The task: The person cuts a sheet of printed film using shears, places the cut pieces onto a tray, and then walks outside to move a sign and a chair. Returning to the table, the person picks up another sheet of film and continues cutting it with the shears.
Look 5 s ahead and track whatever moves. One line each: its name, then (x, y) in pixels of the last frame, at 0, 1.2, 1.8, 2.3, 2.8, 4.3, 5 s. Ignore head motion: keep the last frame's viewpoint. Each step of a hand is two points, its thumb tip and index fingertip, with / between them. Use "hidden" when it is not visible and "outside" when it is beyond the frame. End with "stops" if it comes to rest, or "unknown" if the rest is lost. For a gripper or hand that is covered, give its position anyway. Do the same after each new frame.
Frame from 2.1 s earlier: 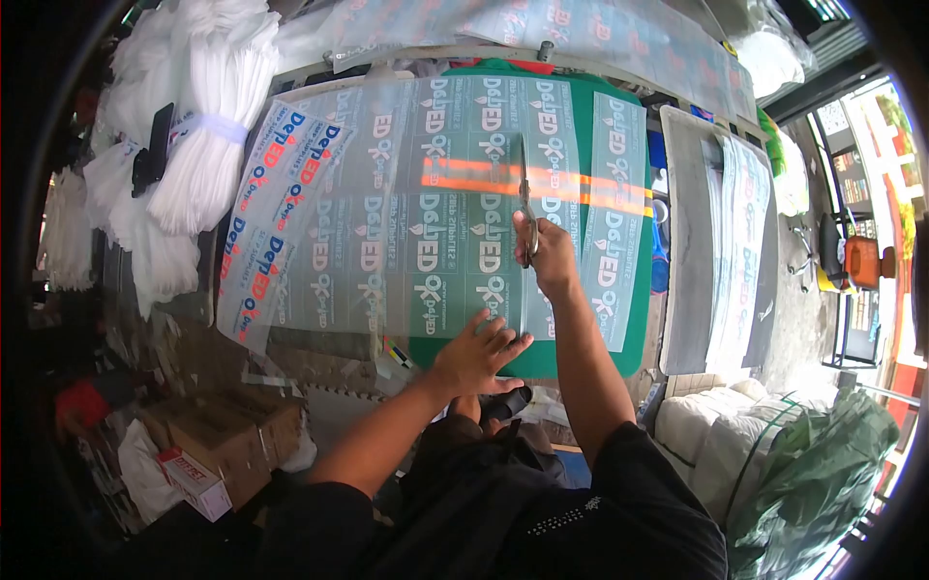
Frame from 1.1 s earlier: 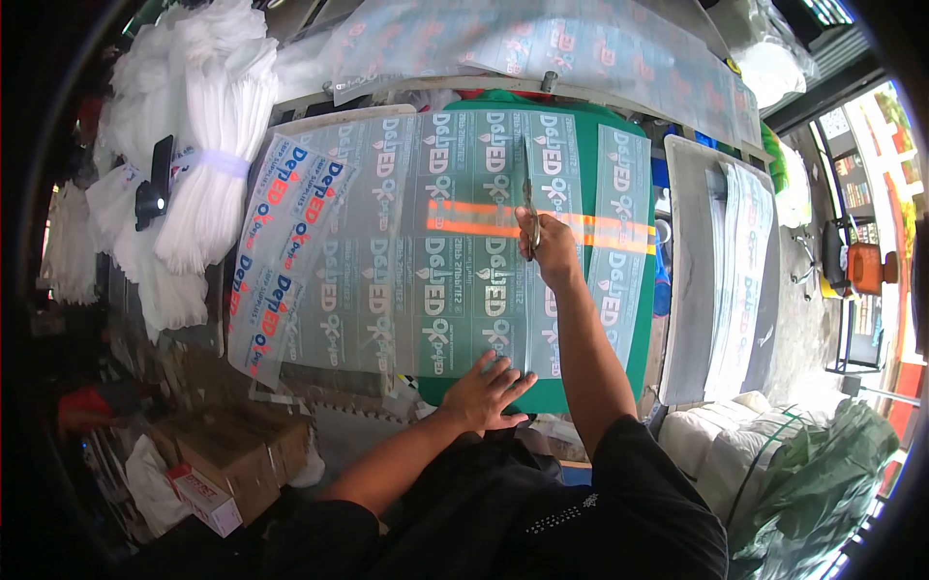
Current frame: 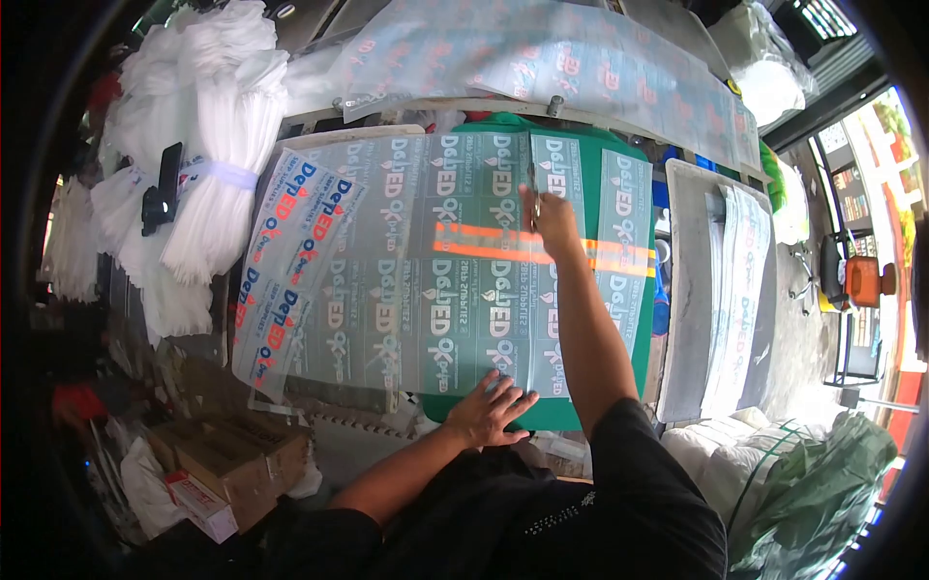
metal shears: (533, 187) (674, 495) (598, 495) (532, 477) (495, 470) (497, 432) (495, 400)
large printed film sheet: (406, 264) (423, 330) (411, 342) (419, 337) (408, 341) (409, 332) (406, 322)
printed film strip: (559, 261) (594, 264) (609, 273) stops
left hand: (525, 431)/(535, 394) (600, 397)/(605, 371) (496, 404)/(481, 369) (488, 404)/(474, 366) (478, 400)/(469, 367) (488, 439)/(504, 405) (487, 441)/(500, 403)
right hand: (520, 183)/(528, 207) (656, 503)/(648, 505) (583, 506)/(583, 504) (518, 503)/(526, 499) (489, 492)/(488, 488) (486, 448)/(489, 455) (482, 418)/(487, 427)

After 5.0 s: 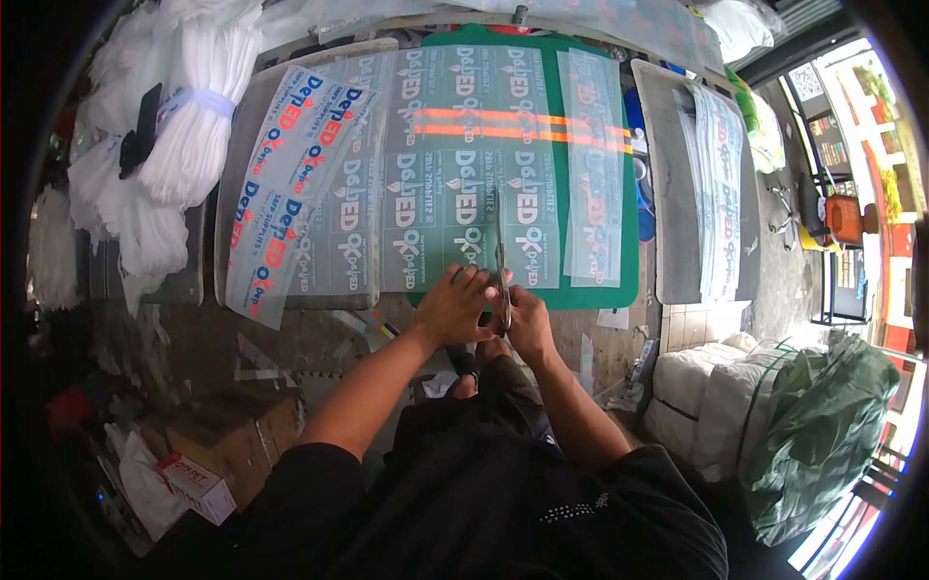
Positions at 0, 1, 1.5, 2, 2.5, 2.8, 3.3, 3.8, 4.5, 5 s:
metal shears: (501, 265) (498, 216) (492, 166) (487, 140) (489, 131) (492, 118) (491, 102) (490, 89) (528, 10) (661, 254)
large printed film sheet: (409, 167) (405, 163) (402, 155) (401, 150) (399, 147) (399, 147) (396, 147) (387, 148) (384, 149) (392, 165)
left hand: (496, 322)/(506, 271) (501, 323)/(495, 279) (497, 321)/(505, 267) (496, 319)/(501, 266) (497, 314)/(500, 265) (500, 315)/(500, 269) (501, 312)/(498, 268) (500, 309)/(498, 264) (503, 314)/(501, 268) (533, 280)/(539, 236)
right hand: (490, 284)/(495, 302) (484, 228)/(492, 251) (480, 171)/(488, 197) (476, 148)/(481, 175) (479, 139)/(484, 166) (483, 123)/(485, 150) (480, 105)/(482, 130) (481, 89)/(481, 116) (502, 43)/(505, 61) (636, 274)/(631, 288)

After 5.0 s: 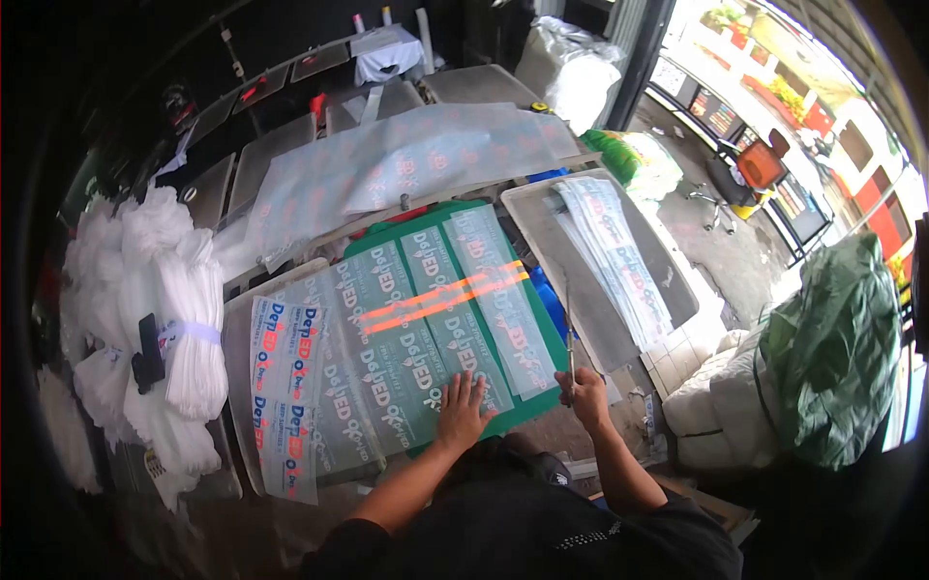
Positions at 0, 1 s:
metal shears: (569, 345) (663, 313)
printed film strip: (454, 319) (450, 294)
left hand: (492, 407)/(481, 376) (536, 369)/(525, 346)
right hand: (556, 370)/(560, 380) (660, 338)/(661, 346)

